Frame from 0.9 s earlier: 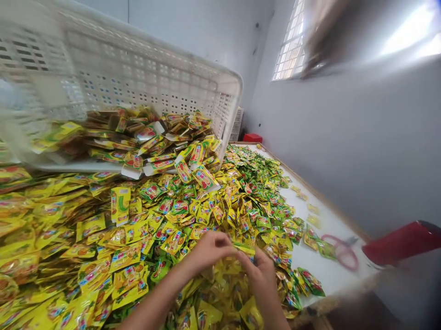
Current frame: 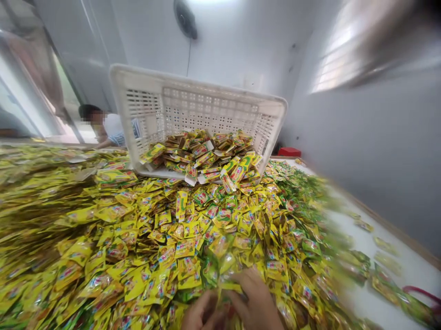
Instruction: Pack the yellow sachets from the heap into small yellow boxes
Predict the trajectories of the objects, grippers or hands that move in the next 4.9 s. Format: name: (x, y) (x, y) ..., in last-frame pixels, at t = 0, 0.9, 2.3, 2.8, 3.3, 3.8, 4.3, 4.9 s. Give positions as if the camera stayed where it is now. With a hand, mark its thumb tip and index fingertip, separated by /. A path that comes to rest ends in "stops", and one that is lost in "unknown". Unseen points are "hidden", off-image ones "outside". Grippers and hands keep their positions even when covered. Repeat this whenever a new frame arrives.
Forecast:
small yellow box: (229, 295) (213, 307) (214, 317) hidden hidden hidden hidden hidden
small yellow box: (181, 204) (181, 204) (181, 204) (181, 204) (181, 204) (180, 212) (219, 282) (219, 299)
green and yellow sachet: hidden hidden hidden hidden hidden hidden (232, 237) (228, 269)
left hand: (226, 306)/(228, 302) (219, 318)/(222, 298) (213, 321)/(218, 309) unknown
right hand: (229, 285)/(225, 280) (217, 316)/(216, 321) (221, 314)/(214, 311) (216, 239)/(220, 234) (220, 210)/(227, 209) (218, 213)/(224, 209) (230, 235)/(231, 234) (232, 263)/(227, 261)

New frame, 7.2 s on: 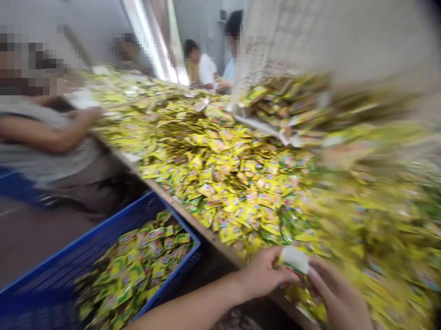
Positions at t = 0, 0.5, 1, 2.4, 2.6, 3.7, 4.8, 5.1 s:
small yellow box: (292, 270) (278, 289) (279, 259) (292, 258) (286, 261) (291, 266) hidden hidden
green and yellow sachet: hidden hidden hidden hidden hidden hidden (282, 223) (315, 248)
left hand: (297, 274)/(296, 259) (287, 288)/(288, 269) (279, 249)/(286, 245) (291, 251)/(288, 241) (290, 248)/(288, 239) (294, 253)/(300, 249) unknown

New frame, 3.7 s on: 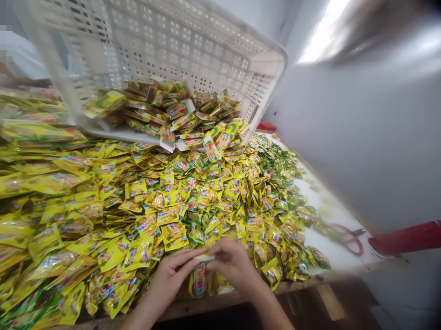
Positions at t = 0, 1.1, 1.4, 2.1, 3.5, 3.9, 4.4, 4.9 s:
small yellow box: (212, 148) (212, 148) (212, 148) (212, 148) (209, 175) (203, 245) (188, 269) (186, 279)
green and yellow sachet: hidden (194, 232) (220, 238) (185, 279) hidden (215, 231) hidden hidden
right hand: (209, 262)/(208, 257) (201, 245)/(191, 234) (218, 242)/(216, 234) (188, 285)/(190, 270) unknown

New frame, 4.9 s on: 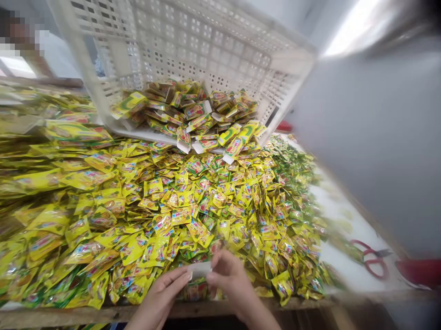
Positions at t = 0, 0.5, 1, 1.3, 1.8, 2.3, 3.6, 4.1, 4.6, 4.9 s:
small yellow box: hidden hidden hidden hidden hidden hidden (214, 223) (213, 261) (204, 271) (201, 268)
green and yellow sachet: hidden hidden hidden hidden hidden (209, 208) (233, 203) (220, 252) hidden hidden
left hand: (190, 272)/(200, 264) (194, 265)/(197, 258) (196, 277)/(200, 274) (195, 290)/(203, 284) unknown
right hand: (209, 273)/(214, 268) (202, 263)/(199, 261) (202, 275)/(203, 271) (209, 277)/(201, 276) (222, 204)/(215, 194) (211, 209)/(208, 201) (234, 204)/(234, 204) (227, 257)/(213, 252) (211, 272)/(205, 268) (199, 273)/(202, 270)

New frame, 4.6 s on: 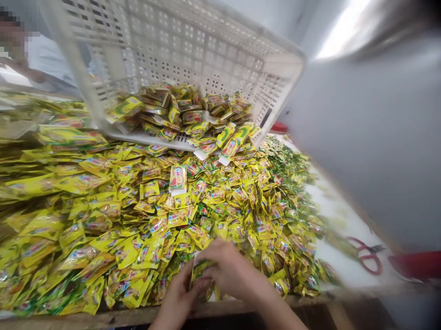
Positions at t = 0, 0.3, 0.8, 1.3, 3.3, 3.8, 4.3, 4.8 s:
green and yellow sachet: hidden hidden hidden hidden (233, 253) (234, 258) (224, 248) (230, 244)
left hand: (209, 278)/(208, 260) (203, 277)/(204, 257) (194, 282)/(202, 269) (195, 282)/(200, 268) unknown
right hand: (207, 273)/(201, 269) (196, 275)/(198, 272) (215, 267)/(218, 263) (204, 277)/(209, 271) (233, 253)/(237, 258) (233, 260)/(236, 261) (230, 252)/(232, 242) (229, 243)/(231, 250)

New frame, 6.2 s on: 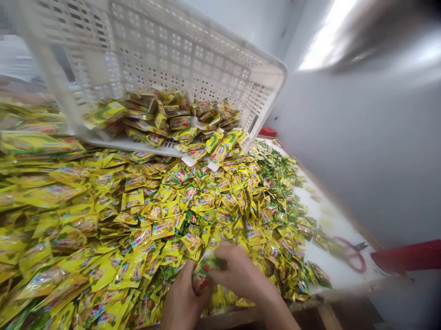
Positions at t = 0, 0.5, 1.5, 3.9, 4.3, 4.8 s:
small yellow box: (201, 276) (195, 280) (193, 295) hidden hidden hidden
green and yellow sachet: hidden hidden hidden (214, 210) (208, 210) (204, 206)
left hand: (207, 281)/(201, 271) (198, 289)/(200, 271) (181, 284)/(189, 275) (168, 237)/(168, 238) (202, 199)/(201, 201) (202, 204)/(197, 197)
right hand: (216, 269)/(216, 273) (205, 272)/(199, 270) (205, 272)/(202, 272) (218, 204)/(216, 207) (212, 206)/(211, 209) (205, 209)/(210, 205)

